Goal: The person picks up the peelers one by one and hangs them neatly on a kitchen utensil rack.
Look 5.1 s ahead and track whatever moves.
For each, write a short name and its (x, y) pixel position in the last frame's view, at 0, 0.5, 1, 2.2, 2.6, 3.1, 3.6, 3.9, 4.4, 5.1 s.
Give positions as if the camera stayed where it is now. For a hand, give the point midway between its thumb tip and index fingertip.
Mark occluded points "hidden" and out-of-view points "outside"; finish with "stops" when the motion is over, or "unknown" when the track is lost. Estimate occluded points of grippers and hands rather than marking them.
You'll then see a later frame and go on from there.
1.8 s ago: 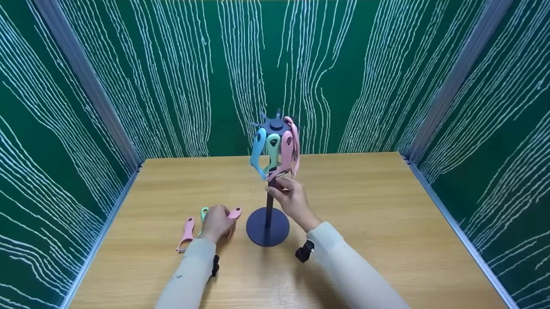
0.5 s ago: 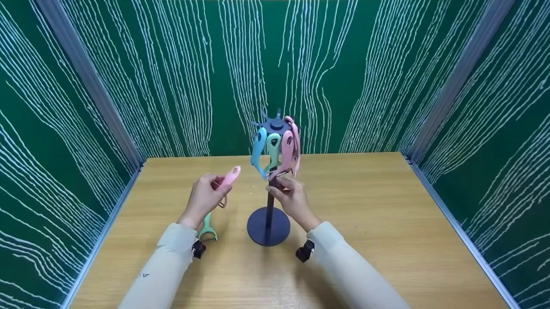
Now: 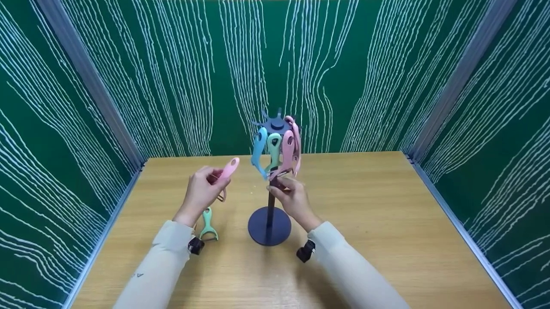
pink peeler: (226, 174) (224, 167) (225, 157) (238, 139) (245, 136) (251, 138) (255, 146) stops
left hand: (239, 174) (238, 166) (238, 157) (251, 138) (257, 136) (263, 140) (266, 146) (268, 150) (268, 151) (250, 159)

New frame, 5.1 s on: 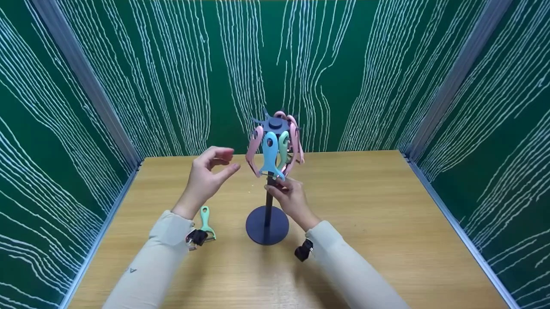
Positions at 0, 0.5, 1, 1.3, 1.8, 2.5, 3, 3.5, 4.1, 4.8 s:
left hand: (248, 158) (238, 168) (231, 181) (227, 191) (219, 205) (207, 218) (204, 222) (204, 223) (201, 224) (198, 223)

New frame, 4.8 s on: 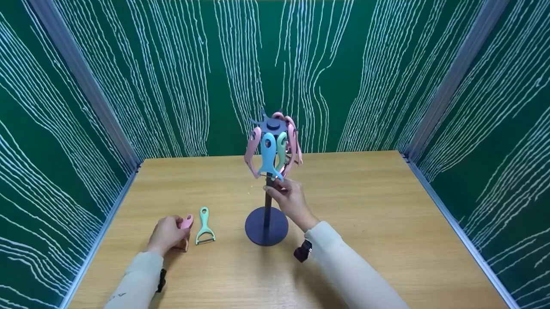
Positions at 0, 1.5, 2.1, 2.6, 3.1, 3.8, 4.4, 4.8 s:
pink peeler: (185, 230) (195, 186) (201, 174) (207, 166) (214, 156) (226, 143) (237, 135) (240, 135)
left hand: (197, 224) (208, 183) (215, 171) (220, 163) (228, 153) (240, 140) (250, 132) (253, 133)

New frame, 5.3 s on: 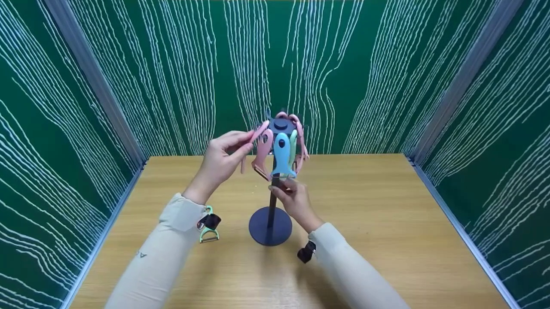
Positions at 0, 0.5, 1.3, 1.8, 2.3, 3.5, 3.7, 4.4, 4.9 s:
pink peeler: (253, 140) (262, 147) stops
left hand: (265, 137) (273, 147) (271, 150) (257, 158) (244, 173) (233, 198) (233, 201) (228, 211) (224, 214)

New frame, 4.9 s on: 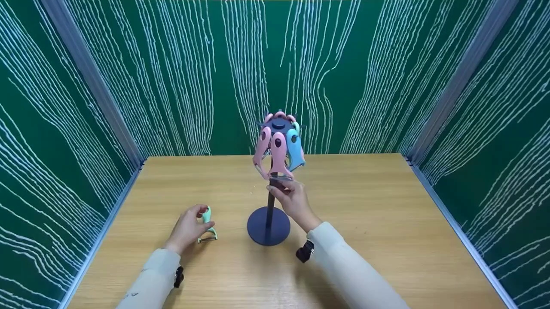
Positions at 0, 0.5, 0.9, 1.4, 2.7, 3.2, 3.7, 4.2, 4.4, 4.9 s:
mint green peeler: (207, 222) (207, 222) (208, 221) (209, 223) (209, 214) (212, 199) (211, 187) (212, 178) (213, 175) (216, 167)
left hand: (222, 214) (221, 216) (220, 216) (220, 220) (223, 213) (225, 198) (224, 186) (225, 177) (226, 173) (229, 164)

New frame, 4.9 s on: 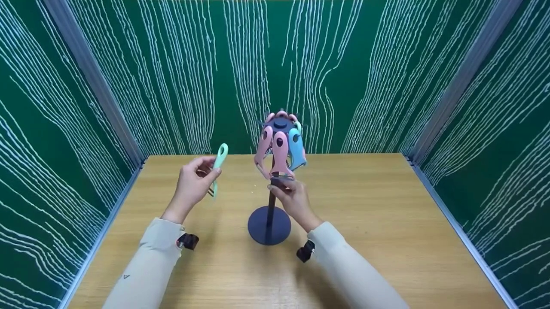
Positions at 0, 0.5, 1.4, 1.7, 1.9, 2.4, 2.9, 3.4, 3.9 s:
mint green peeler: (217, 166) (221, 156) (228, 143) (234, 141) (238, 140) (245, 137) (250, 139) (253, 141) (259, 144)
left hand: (231, 163) (234, 153) (242, 140) (249, 138) (253, 136) (260, 134) (264, 137) (267, 139) (260, 151)

